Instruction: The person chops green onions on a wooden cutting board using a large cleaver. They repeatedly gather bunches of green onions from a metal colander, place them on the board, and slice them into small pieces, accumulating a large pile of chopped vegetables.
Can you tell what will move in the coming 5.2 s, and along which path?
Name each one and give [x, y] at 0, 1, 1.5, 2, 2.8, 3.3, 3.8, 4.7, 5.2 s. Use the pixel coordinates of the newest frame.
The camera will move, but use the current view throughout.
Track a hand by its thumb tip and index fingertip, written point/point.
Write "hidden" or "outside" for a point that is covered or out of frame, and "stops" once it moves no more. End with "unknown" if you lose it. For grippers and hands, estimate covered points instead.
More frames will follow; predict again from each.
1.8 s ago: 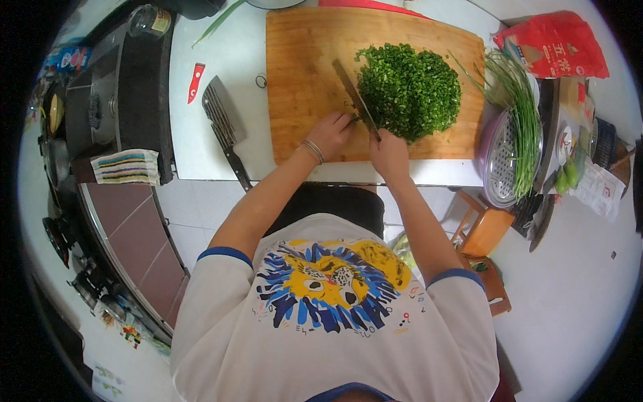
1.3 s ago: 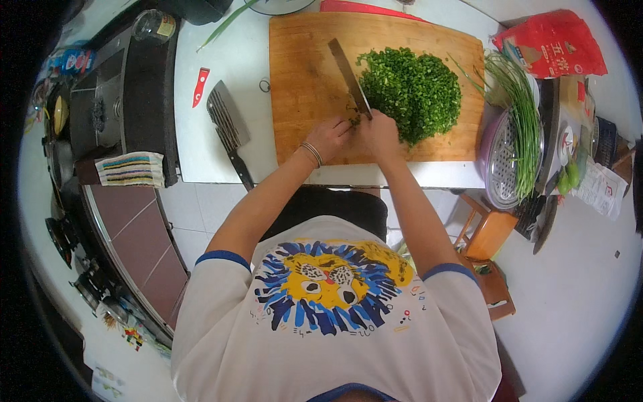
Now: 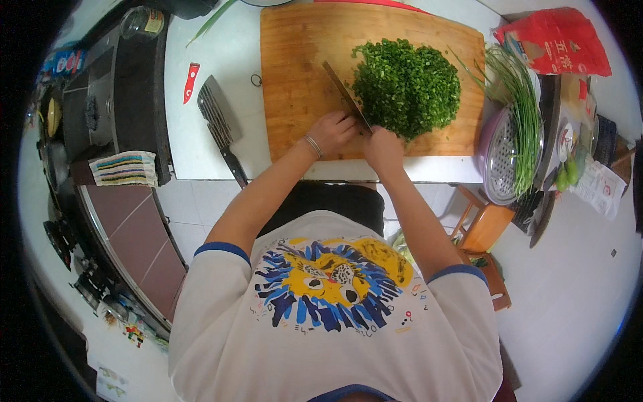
cleaver with wooden handle: [346, 94] [347, 96] [345, 84] [347, 104] [338, 105] [338, 101] [323, 88] [438, 113] [457, 116]
left hand: [347, 134]/[352, 127] [343, 134]/[348, 127] [340, 136]/[349, 128] [347, 134]/[352, 127] [339, 140]/[346, 131] [334, 144]/[341, 136] [327, 141]/[335, 128] [343, 117]/[344, 111] [354, 94]/[354, 82]
right hand: [368, 135]/[371, 138] [366, 134]/[372, 138] [362, 122]/[369, 127] [368, 143]/[374, 147] [361, 147]/[367, 148] [361, 140]/[367, 145] [347, 129]/[350, 132] [429, 152]/[435, 154] [447, 152]/[456, 153]

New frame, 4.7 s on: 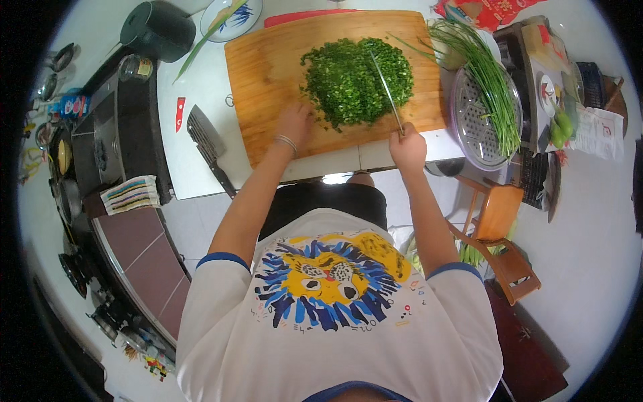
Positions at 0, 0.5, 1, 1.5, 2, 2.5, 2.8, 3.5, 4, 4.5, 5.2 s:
cleaver with wooden handle: [387, 90] [411, 92] [408, 79] [413, 76] stops
left hand: [310, 120]/[309, 115] [311, 96]/[309, 86] [331, 95]/[329, 83] [470, 102]/[479, 88] [479, 122]/[498, 116] [487, 122]/[496, 121] [483, 121]/[491, 119] [488, 123]/[494, 123] [488, 129]/[493, 130] [483, 131]/[487, 129] [494, 126]/[499, 126]
right hand: [393, 131]/[401, 133] [416, 130]/[426, 130] [409, 114]/[417, 113] [470, 139]/[477, 135] [513, 143]/[522, 139] [500, 129]/[508, 120] [500, 128]/[507, 119] [500, 127]/[506, 118] [499, 127]/[506, 118] [495, 130]/[507, 115] [490, 128]/[495, 111]

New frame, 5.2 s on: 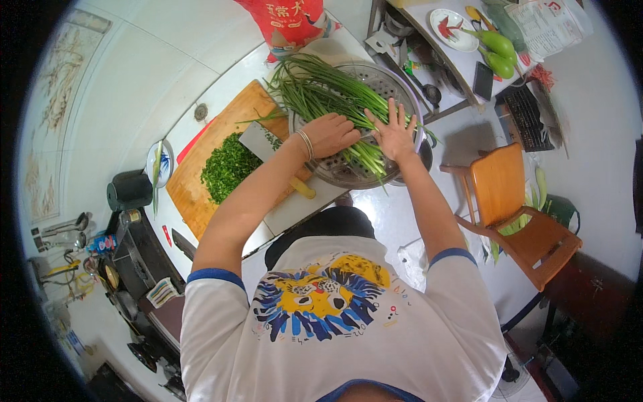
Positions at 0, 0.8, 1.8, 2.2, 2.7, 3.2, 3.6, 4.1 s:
cleaver with wooden handle: [262, 143] [262, 143] [264, 144] [239, 172] [200, 205] [197, 220] [193, 232] [200, 239]
bunch of long green onions: [320, 119] [194, 120] [181, 240] [203, 234] [212, 237] [206, 245] [213, 244] [214, 246]
left hand: [343, 141]/[348, 137] [214, 112]/[217, 97] [184, 226]/[182, 220] [205, 209]/[203, 206] [218, 214]/[210, 206] [224, 246]/[194, 229] [222, 244]/[206, 232] [214, 241]/[214, 237]
right hand: [374, 131]/[368, 110] [378, 135]/[375, 107] [296, 167]/[295, 145] [269, 195]/[275, 187] [228, 219]/[234, 216] [224, 229]/[229, 225] [220, 240]/[224, 236] [227, 246]/[232, 242]

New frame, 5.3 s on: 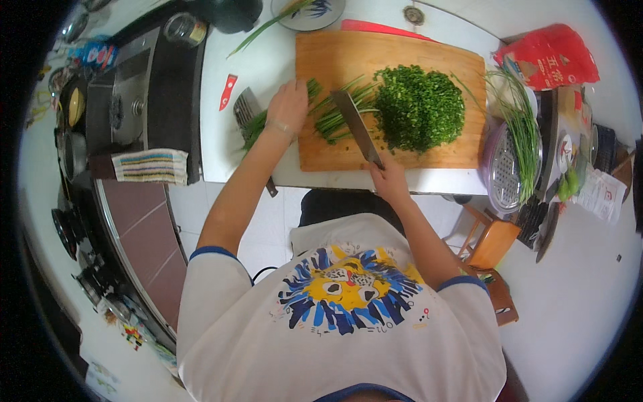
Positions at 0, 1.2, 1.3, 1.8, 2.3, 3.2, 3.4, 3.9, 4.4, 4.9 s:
cleaver with wooden handle: [356, 125] [403, 124] [403, 124] [399, 121] [407, 119] [402, 126] [400, 124] [385, 122] [380, 117] [370, 113]
bunch of long green onions: [276, 114] [314, 68] stops
short bundle of green onion stalks: [340, 114] [347, 106] [347, 108] [330, 122] [336, 128] [330, 125] [330, 128] [341, 130] stops
left hand: [299, 97]/[300, 90] [335, 129]/[326, 104] [331, 127]/[326, 106] [336, 137]/[311, 122] [324, 139]/[349, 130] [335, 131]/[338, 113] [339, 140]/[340, 113] [342, 131]/[349, 112] [358, 131]/[349, 109] [356, 133]/[355, 114]
right hand: [372, 164]/[375, 164] [408, 165]/[408, 161] [408, 166]/[408, 162] [413, 160]/[414, 161] [417, 158]/[419, 159] [405, 167]/[405, 167] [405, 166]/[405, 166] [395, 158]/[396, 161] [387, 151]/[390, 159] [382, 150]/[384, 147]

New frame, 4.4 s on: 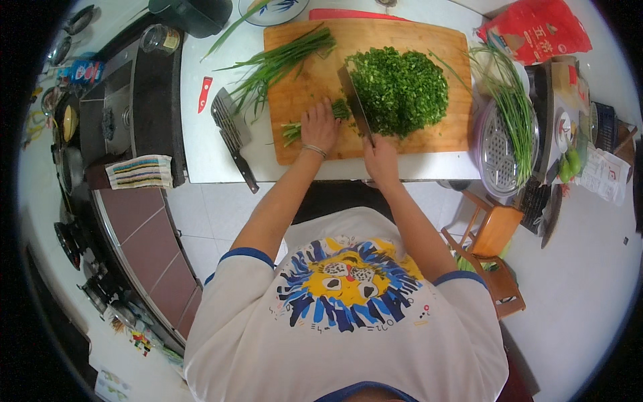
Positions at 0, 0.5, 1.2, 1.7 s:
right hand: [365, 138]/[370, 145] [361, 137]/[364, 134] stops

